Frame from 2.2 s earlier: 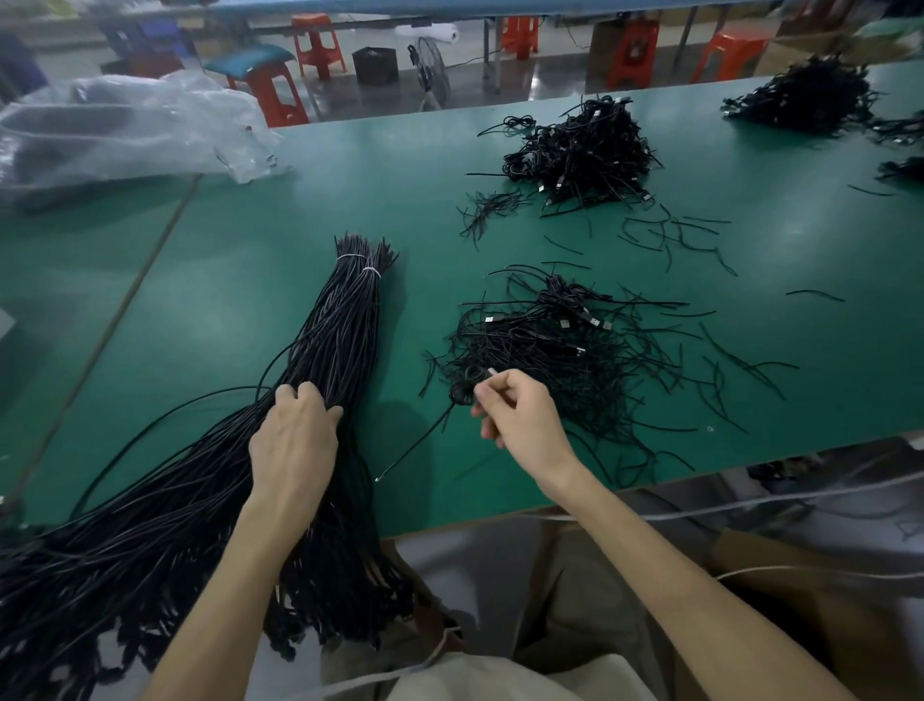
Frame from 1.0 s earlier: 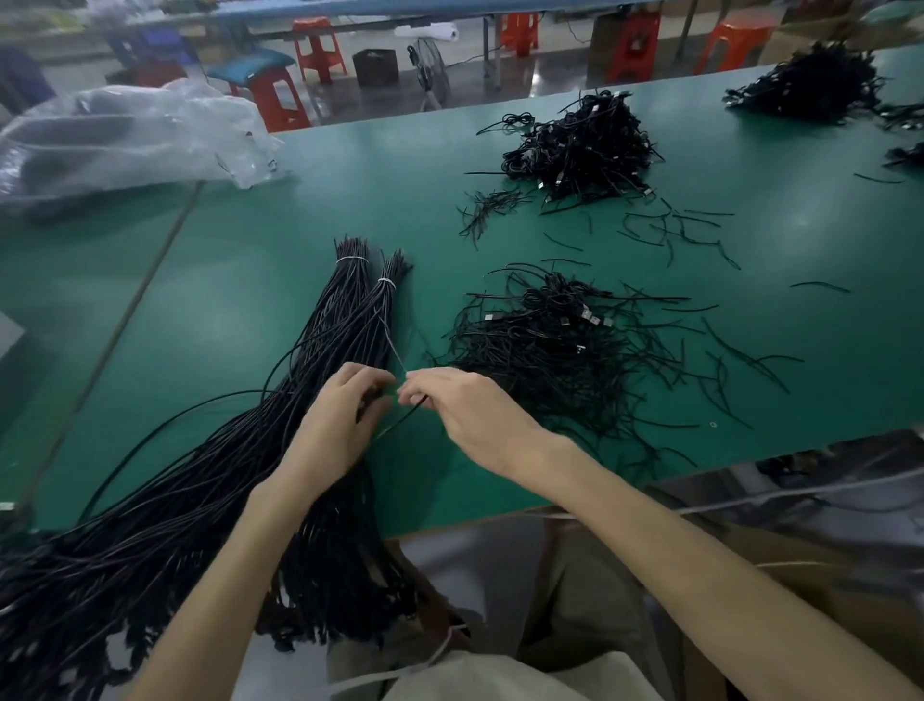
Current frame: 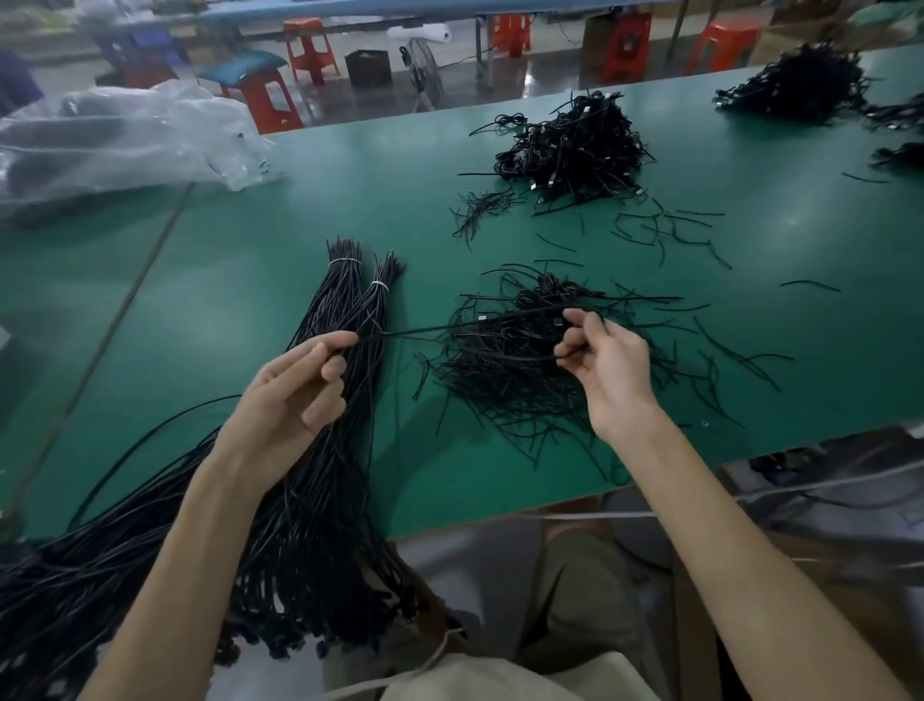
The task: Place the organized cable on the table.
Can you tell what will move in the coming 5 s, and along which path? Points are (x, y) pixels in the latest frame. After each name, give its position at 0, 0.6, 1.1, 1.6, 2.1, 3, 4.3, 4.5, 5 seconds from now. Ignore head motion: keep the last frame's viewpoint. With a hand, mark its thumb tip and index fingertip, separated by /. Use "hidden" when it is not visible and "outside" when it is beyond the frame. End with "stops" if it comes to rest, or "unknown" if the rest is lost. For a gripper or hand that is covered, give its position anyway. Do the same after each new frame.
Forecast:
black USB cable: (462, 324) (410, 438) (406, 469) (399, 421) (376, 436) (372, 445) (373, 413) (392, 421) (401, 405)
left hand: (329, 355)/(353, 336) (306, 342)/(306, 356) (378, 461)/(411, 510) (416, 413)/(460, 420) (325, 358)/(352, 402) (310, 352)/(338, 429) (374, 369)/(392, 425) (395, 384)/(413, 435) (393, 426)/(402, 419)
right hand: (591, 321)/(564, 320) (475, 522)/(479, 503) (446, 421)/(483, 466) (412, 405)/(422, 455) (406, 439)/(450, 481) (416, 391)/(462, 441) (385, 456)/(382, 404) (393, 451)/(398, 428) (399, 437)/(402, 403)

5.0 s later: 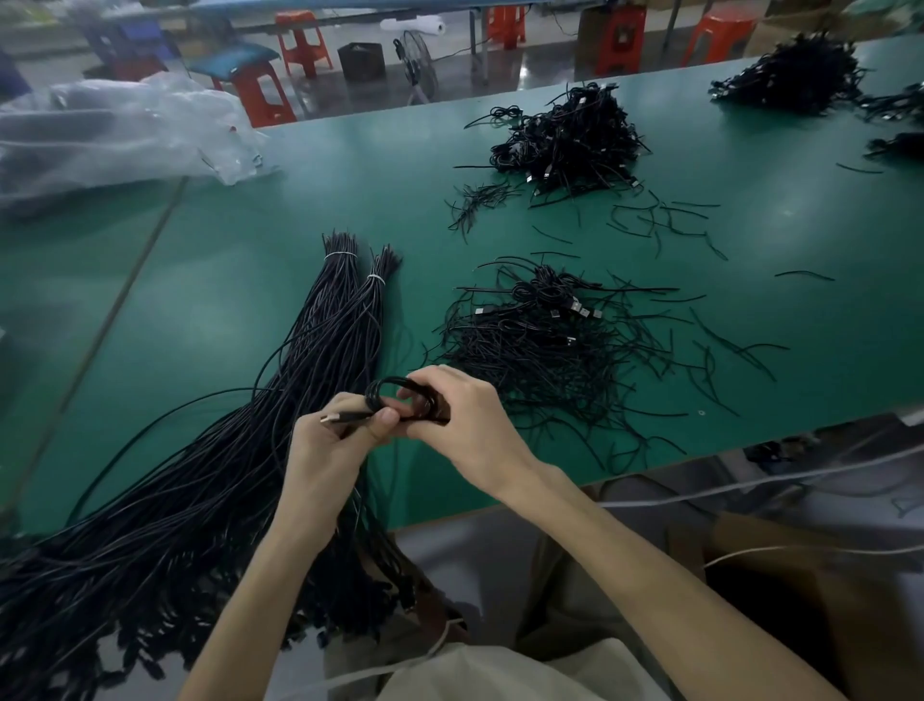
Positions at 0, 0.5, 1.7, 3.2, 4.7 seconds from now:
black USB cable: (401, 396) (400, 432) (373, 391) (409, 395) (418, 418)
left hand: (394, 417)/(403, 410) (411, 438)/(411, 439) (356, 399)/(362, 429) (394, 393)/(390, 432) (408, 400)/(440, 438)
right hand: (400, 428)/(403, 394) (440, 426)/(422, 431) (516, 339)/(517, 336) (411, 400)/(415, 368) (439, 398)/(454, 411)

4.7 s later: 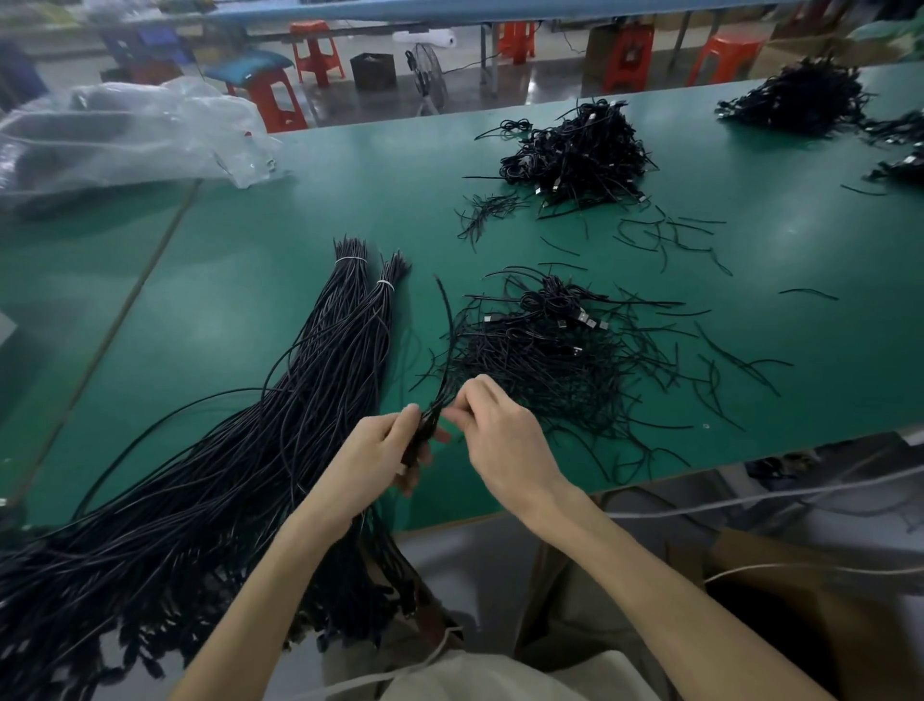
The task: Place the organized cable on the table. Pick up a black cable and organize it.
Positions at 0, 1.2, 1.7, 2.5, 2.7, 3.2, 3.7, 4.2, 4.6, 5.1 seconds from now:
black USB cable: (426, 423) (415, 417) (411, 422) (427, 422) (430, 425) (410, 429) (528, 278) hidden hidden hidden
black USB cable: hidden hidden hidden hidden hidden hidden hidden (341, 410) (414, 421) (396, 329)
left hand: (416, 405)/(448, 444) (406, 425)/(430, 406) (415, 386)/(399, 423) (421, 437)/(437, 392) (419, 416)/(423, 412) (405, 398)/(406, 447) (352, 427)/(319, 420) (353, 407)/(349, 421) (398, 427)/(396, 451) (226, 357)/(273, 328)
right hand: (448, 404)/(462, 417) (444, 405)/(450, 417) (430, 405)/(444, 415) (442, 410)/(452, 423) (441, 416)/(447, 429) (432, 416)/(445, 431) (545, 279)/(536, 290) (488, 364)/(489, 323) (455, 400)/(423, 401) (549, 340)/(524, 354)

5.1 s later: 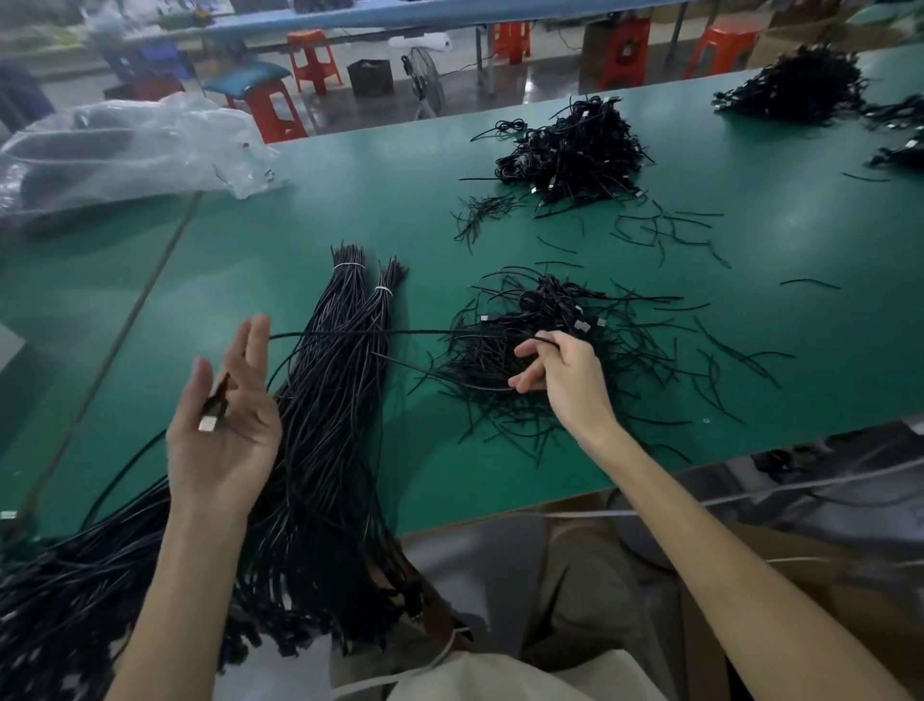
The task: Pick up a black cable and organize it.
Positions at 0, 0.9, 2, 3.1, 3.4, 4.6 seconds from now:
black USB cable: (390, 332) (376, 417) (352, 426) (357, 457) (388, 445) (354, 440)
left hand: (222, 366)/(268, 335) (333, 374)/(341, 380) (339, 393)/(405, 389) (307, 373)/(344, 423) (416, 443)/(439, 464) (353, 395)/(395, 419)
right hand: (543, 339)/(519, 353) (403, 439)/(388, 462) (355, 431)/(385, 482) (390, 453)/(419, 488) (385, 400)/(404, 433) (362, 481)/(348, 419)

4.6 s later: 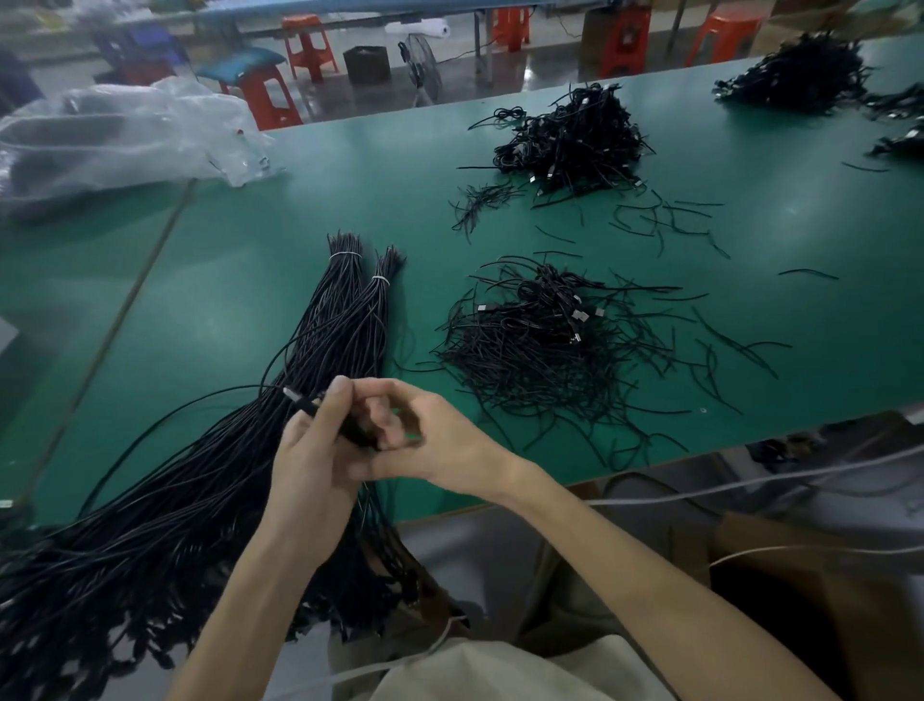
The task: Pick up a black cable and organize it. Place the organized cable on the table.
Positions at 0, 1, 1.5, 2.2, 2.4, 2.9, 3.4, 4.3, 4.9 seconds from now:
black USB cable: (351, 426) (359, 409) (376, 404) (385, 400) (382, 412) (411, 440) (380, 398) (391, 409) (388, 400)
left hand: (350, 381)/(392, 406) (384, 403)/(414, 413) (398, 397)/(431, 406) (388, 417)/(393, 407) (397, 419)/(398, 415) (428, 445)/(422, 456) (366, 394)/(358, 437) (377, 407)/(383, 449) (374, 403)/(387, 439)
right hand: (360, 467)/(346, 406) (372, 429)/(367, 382) (391, 434)/(380, 384) (394, 426)/(380, 387) (402, 425)/(410, 428) (454, 435)/(437, 441) (482, 375)/(500, 313) (512, 361)/(508, 351) (528, 348)/(527, 313)

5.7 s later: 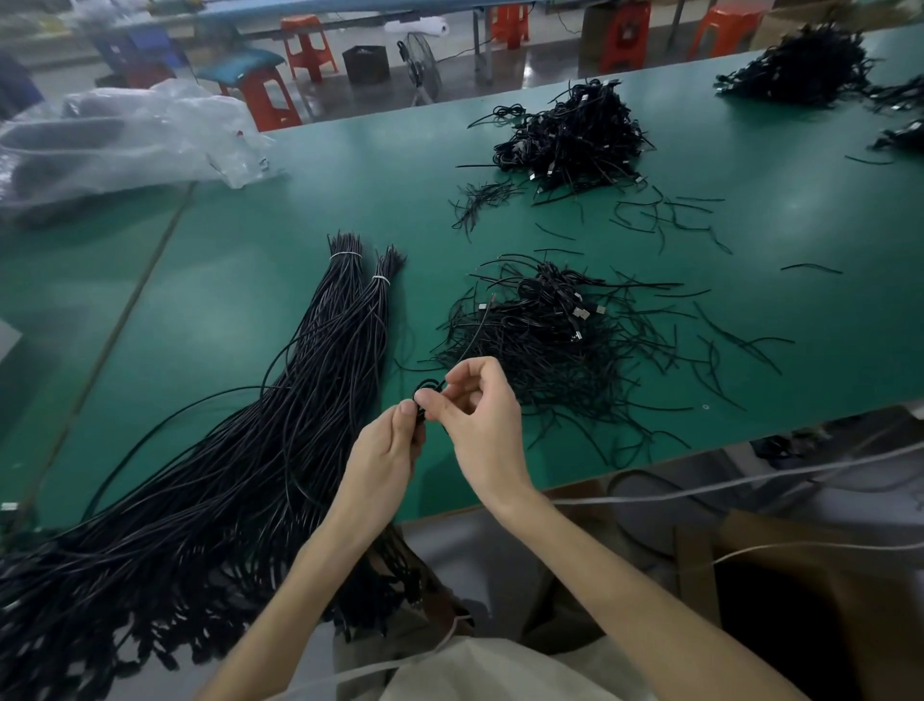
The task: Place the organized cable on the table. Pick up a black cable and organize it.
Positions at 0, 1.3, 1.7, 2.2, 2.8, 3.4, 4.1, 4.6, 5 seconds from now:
black USB cable: (426, 395) (412, 406) (417, 415) (417, 437) (409, 434) (407, 440) (415, 444) (427, 427) (432, 433)
left hand: (408, 396)/(422, 440) (392, 398)/(392, 450) (398, 400)/(407, 462) (401, 408)/(403, 473) (393, 418)/(384, 476) (385, 417)/(378, 478) (397, 423)/(383, 486) (411, 414)/(443, 463) (411, 425)/(424, 401)
right hand: (422, 392)/(448, 382) (412, 431)/(415, 434) (407, 441)/(421, 427) (400, 459)/(403, 433) (417, 450)/(421, 462) (392, 462)/(409, 444) (415, 456)/(428, 462) (442, 425)/(453, 435) (447, 418)/(460, 430)

